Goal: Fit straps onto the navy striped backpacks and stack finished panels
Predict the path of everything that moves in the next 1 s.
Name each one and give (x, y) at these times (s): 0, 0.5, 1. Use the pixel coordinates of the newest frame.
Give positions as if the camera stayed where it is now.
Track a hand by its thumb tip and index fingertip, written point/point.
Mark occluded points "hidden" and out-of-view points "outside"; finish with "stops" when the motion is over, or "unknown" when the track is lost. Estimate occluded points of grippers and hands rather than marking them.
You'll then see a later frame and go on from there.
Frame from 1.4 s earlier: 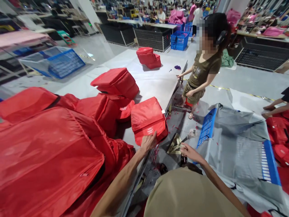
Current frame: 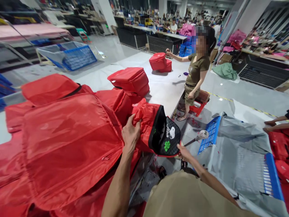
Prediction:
red backpack with black lining: (154, 128) (179, 130) (191, 152)
right hand: (178, 139)/(179, 147) (191, 130)/(191, 119) (208, 145)/(207, 142)

